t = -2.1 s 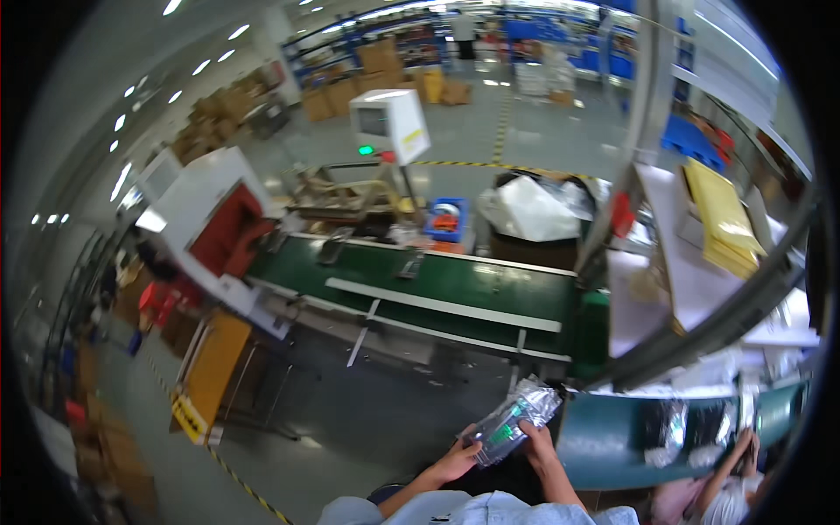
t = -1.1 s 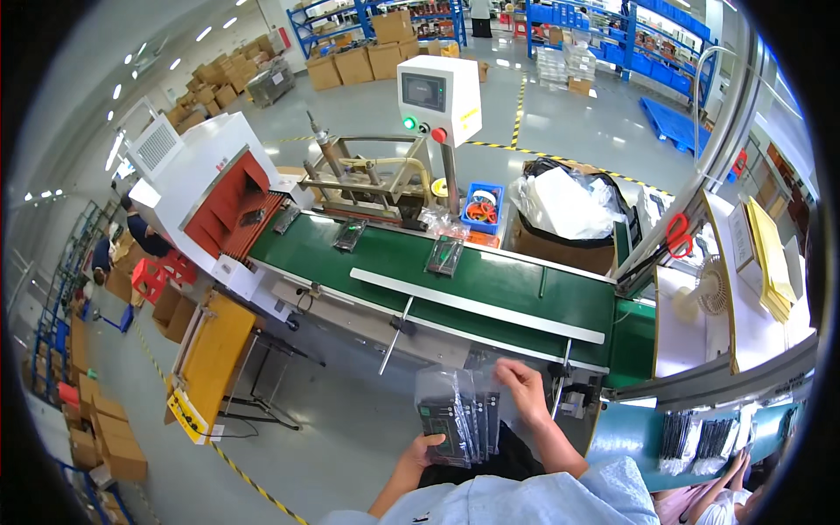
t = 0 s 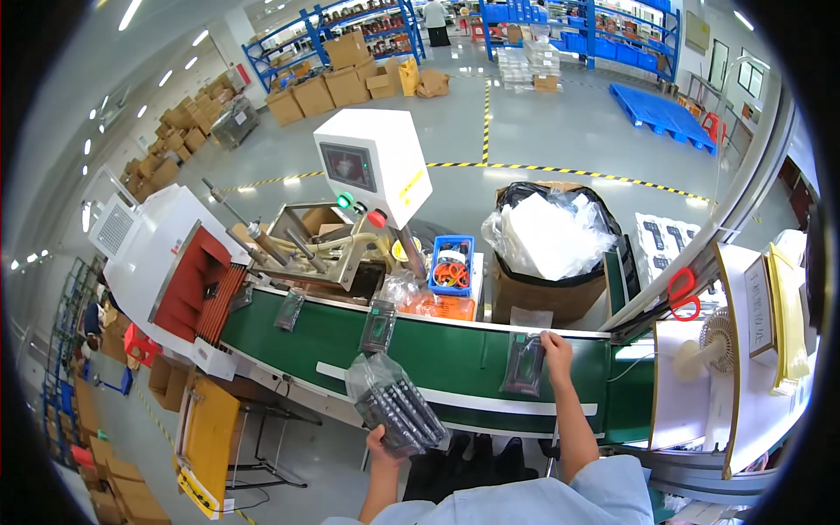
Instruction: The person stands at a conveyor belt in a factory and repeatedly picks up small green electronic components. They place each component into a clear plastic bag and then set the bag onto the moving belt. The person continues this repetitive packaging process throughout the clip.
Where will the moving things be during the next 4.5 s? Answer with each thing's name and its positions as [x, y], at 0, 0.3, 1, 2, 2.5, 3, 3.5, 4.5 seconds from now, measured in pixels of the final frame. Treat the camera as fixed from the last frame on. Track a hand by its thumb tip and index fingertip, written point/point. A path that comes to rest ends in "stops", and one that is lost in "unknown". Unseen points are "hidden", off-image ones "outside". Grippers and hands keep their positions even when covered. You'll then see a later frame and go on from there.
small stack of bagged dark components: [396, 407] [389, 427] [396, 408] [373, 396] [386, 404] [405, 396] [416, 403] [365, 390]
dark component in clear bag: [524, 360] [471, 342] [394, 333] stops
dark component in clear bag: hidden hidden hidden [567, 346] [544, 347] [426, 351] stops
left hand: [380, 429]/[393, 411] [374, 445]/[387, 429] [394, 428]/[405, 416] [361, 414]/[379, 392] [377, 423]/[394, 401] [397, 414]/[411, 405] [405, 412]/[418, 404] [356, 411]/[374, 383]
right hand: [542, 335]/[539, 340] [495, 324]/[496, 328] [422, 384]/[419, 383] [591, 328]/[588, 334] [562, 334]/[565, 336] [477, 358]/[472, 356] [448, 387]/[442, 389] [567, 340]/[563, 343]

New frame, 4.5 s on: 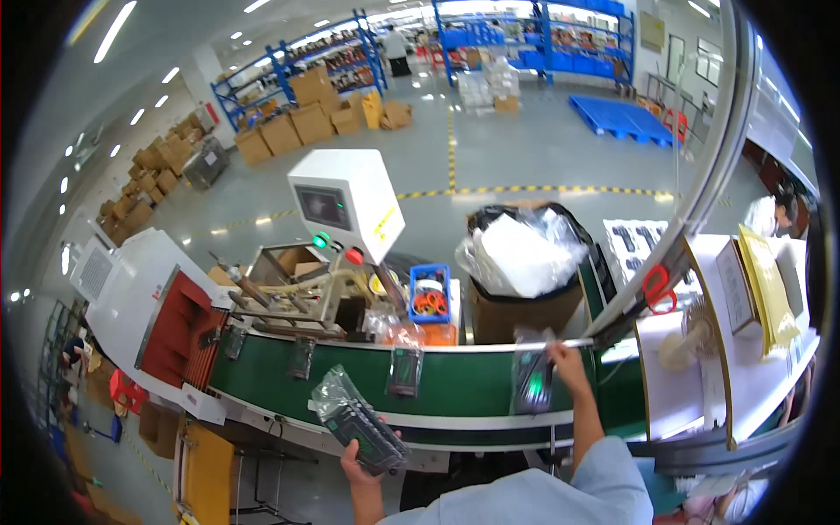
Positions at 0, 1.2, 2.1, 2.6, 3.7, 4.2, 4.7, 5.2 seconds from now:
small stack of bagged dark components: [357, 423] [423, 432] [362, 433] [398, 438] [450, 444] [465, 452] [460, 438] [570, 350]
dark component in clear bag: [532, 377] [312, 375] stops
dark component in clear bag: hidden hidden [543, 386] [542, 366] [403, 372] stops
left hand: [352, 444]/[365, 415] [412, 449]/[418, 435] [358, 444]/[365, 419] [397, 449]/[406, 425] [443, 473]/[448, 455] [455, 474]/[460, 460] [463, 460]/[467, 446] [433, 457]/[435, 449]
right hand: [549, 351]/[545, 355] [451, 419]/[442, 415] [559, 362]/[557, 368] [555, 345]/[556, 348] [483, 417]/[479, 416] [481, 401]/[478, 400] [481, 427]/[477, 426] [583, 328]/[582, 333]

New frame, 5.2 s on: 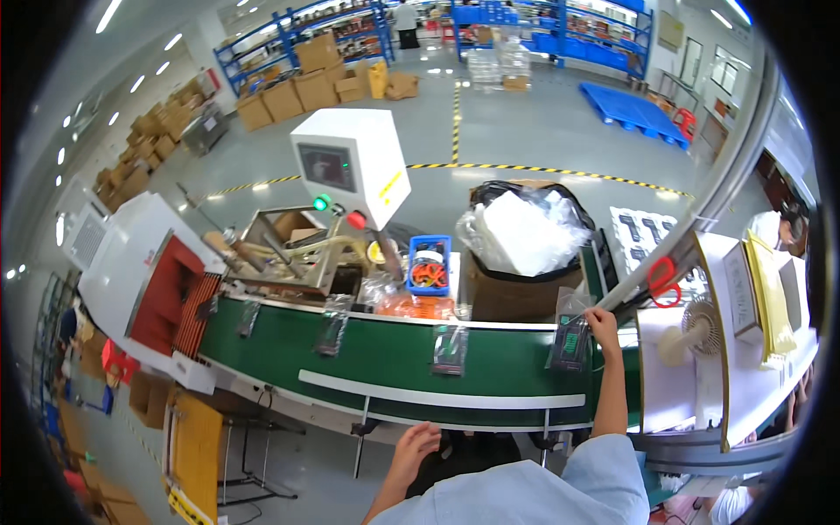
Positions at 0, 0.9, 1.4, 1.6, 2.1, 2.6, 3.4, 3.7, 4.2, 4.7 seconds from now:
small stack of bagged dark components: [570, 335] [518, 342] [364, 309] stops
thick stack of bagged dark components: hidden hidden [679, 459] [679, 459] [679, 459] [651, 461] [600, 476] [626, 491] [599, 484] [604, 481]
left hand: [426, 435]/[428, 426] [428, 451]/[430, 442] [441, 482]/[450, 476] [498, 514]/[507, 513] [616, 495]/[612, 491] [645, 456]/[642, 459] [600, 482]/[574, 477] [618, 487]/[611, 459] [609, 491]/[597, 477] [617, 482]/[604, 490]
right hand: [584, 314]/[582, 319] [537, 326]/[543, 323] [530, 447]/[532, 440] [548, 510]/[548, 504] [698, 459]/[696, 459] [666, 440]/[648, 444] [611, 446]/[596, 458] [644, 464]/[637, 463] [583, 493]/[577, 490] [610, 475]/[598, 475]

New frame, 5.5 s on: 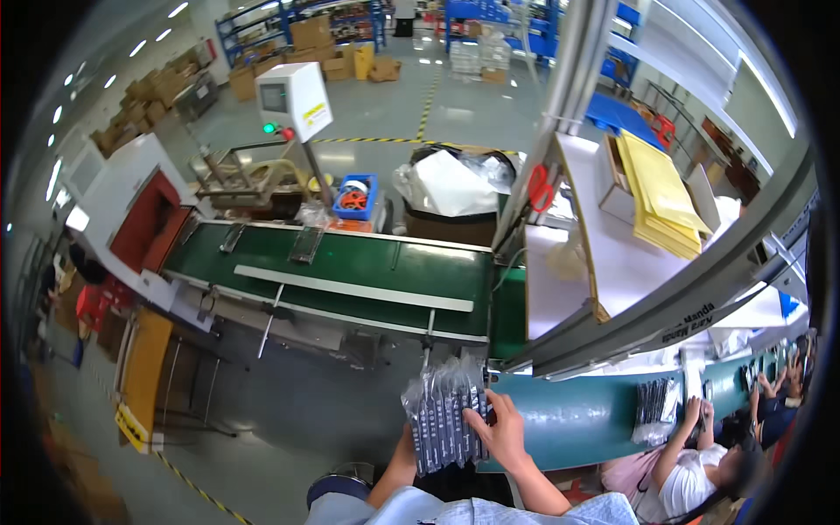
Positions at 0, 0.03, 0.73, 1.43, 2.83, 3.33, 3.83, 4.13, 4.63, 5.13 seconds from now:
thick stack of bagged dark components: [446, 417] [443, 419] [328, 396] [254, 357] [260, 286] [243, 305] [244, 317] [252, 318] [244, 287] [263, 266]
dark component in clear bag: hidden hidden [334, 373] [326, 251] [213, 202] stops
dark component in clear bag: hidden hidden hidden hidden [264, 254] [424, 248] [369, 261] [327, 248] [281, 211] [281, 211]
dark component in clear bag: hidden hidden hidden hidden hidden hidden hidden hidden [164, 156] [199, 156]
left hand: [420, 431]/[446, 434] [419, 432]/[445, 434] [324, 396]/[354, 391] [266, 359]/[286, 349] [249, 294]/[273, 287] [236, 311]/[260, 304] [237, 324]/[262, 317] [240, 330]/[265, 323] [235, 310]/[265, 302] [239, 283]/[269, 267]
right hand: [470, 413]/[486, 395] [466, 412]/[482, 394] [375, 356]/[380, 357] [349, 227]/[352, 232] [287, 251]/[288, 249] [436, 230]/[436, 233] [381, 245]/[385, 249] [331, 241]/[342, 245] [267, 263]/[272, 261] [314, 273]/[315, 274]

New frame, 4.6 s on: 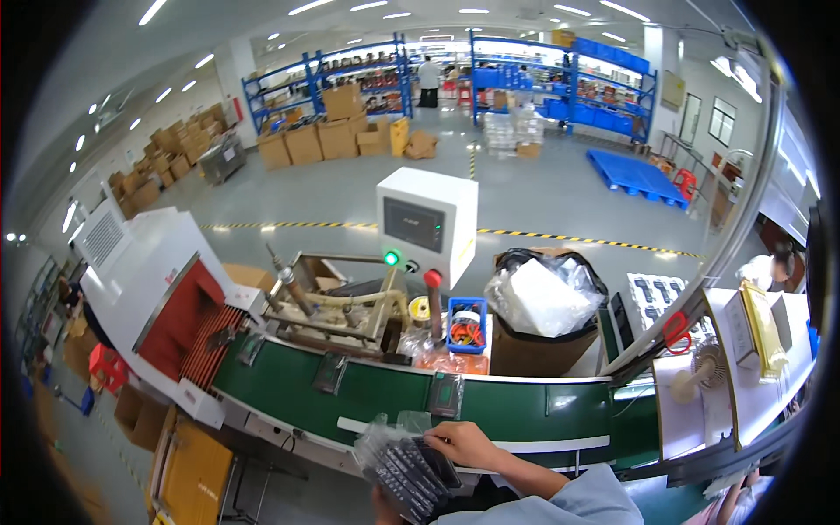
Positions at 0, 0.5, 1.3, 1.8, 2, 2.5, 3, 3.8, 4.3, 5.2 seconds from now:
thick stack of bagged dark components: [400, 472] [412, 441] [432, 471] [451, 462] [462, 461] [460, 459] [441, 447] [414, 444] [423, 458] [461, 455]
dark component in clear bag: [434, 455] [526, 471] [575, 389] [391, 373] stops
dark component in clear bag: hidden hidden hidden hidden hidden hidden [574, 441] [601, 396] [565, 395] [532, 384]
left hand: [371, 483]/[396, 462] [375, 455]/[405, 429] [402, 484]/[424, 457] [423, 482]/[436, 462] [431, 481]/[440, 468] [439, 472]/[450, 464] [424, 465]/[438, 451] [388, 464]/[406, 441] [395, 478]/[413, 452] [439, 469]/[451, 460]
right hand: [430, 444]/[430, 437] [489, 449]/[485, 447] [564, 379]/[564, 381] [502, 423]/[500, 423] [482, 436]/[478, 433] [492, 421]/[490, 415] [501, 435]/[499, 431] [590, 379]/[588, 382] [560, 382]/[561, 384] [485, 437]/[480, 430]

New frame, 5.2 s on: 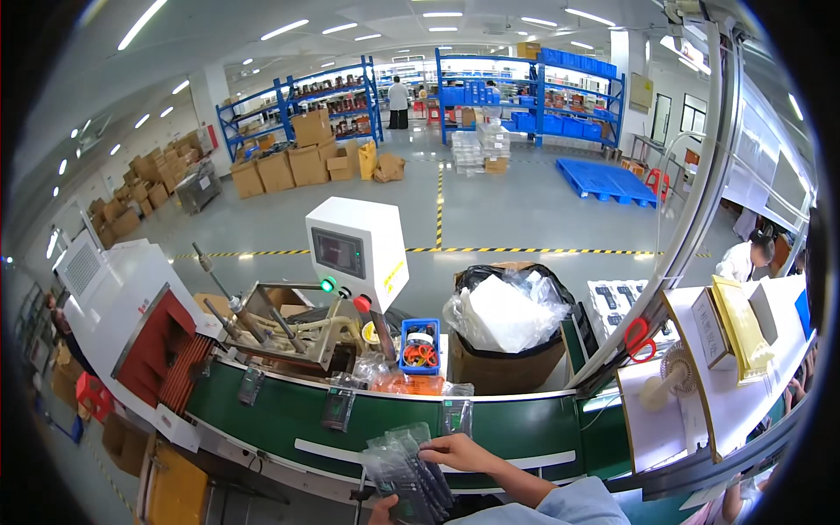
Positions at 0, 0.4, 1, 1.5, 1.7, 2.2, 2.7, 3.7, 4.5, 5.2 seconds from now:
thick stack of bagged dark components: [407, 475] [390, 472] [361, 473] [380, 479] [385, 476] [409, 476] [387, 471] [365, 478] [396, 476] [407, 470]
dark component in clear bag: hidden [447, 484] [531, 414] [519, 413] [518, 410] [400, 414] stops
dark component in clear bag: hidden hidden hidden hidden hidden hidden [444, 482] [527, 411] [514, 411] [514, 411]
left hand: [386, 489]/[402, 480] [375, 486]/[390, 475] [335, 487]/[363, 463] [354, 489]/[381, 469] [360, 488]/[382, 476] [391, 488]/[401, 481] [372, 475]/[390, 461] [346, 484]/[371, 462] [384, 481]/[400, 474] [391, 472]/[398, 463]
right hand: [425, 457]/[423, 450] [436, 463]/[436, 461] [540, 390]/[539, 393] [527, 393]/[531, 395] [509, 399]/[516, 394] [424, 449]/[421, 446] [441, 464]/[438, 462] [536, 393]/[538, 394] [422, 450]/[416, 448] [428, 444]/[430, 451]

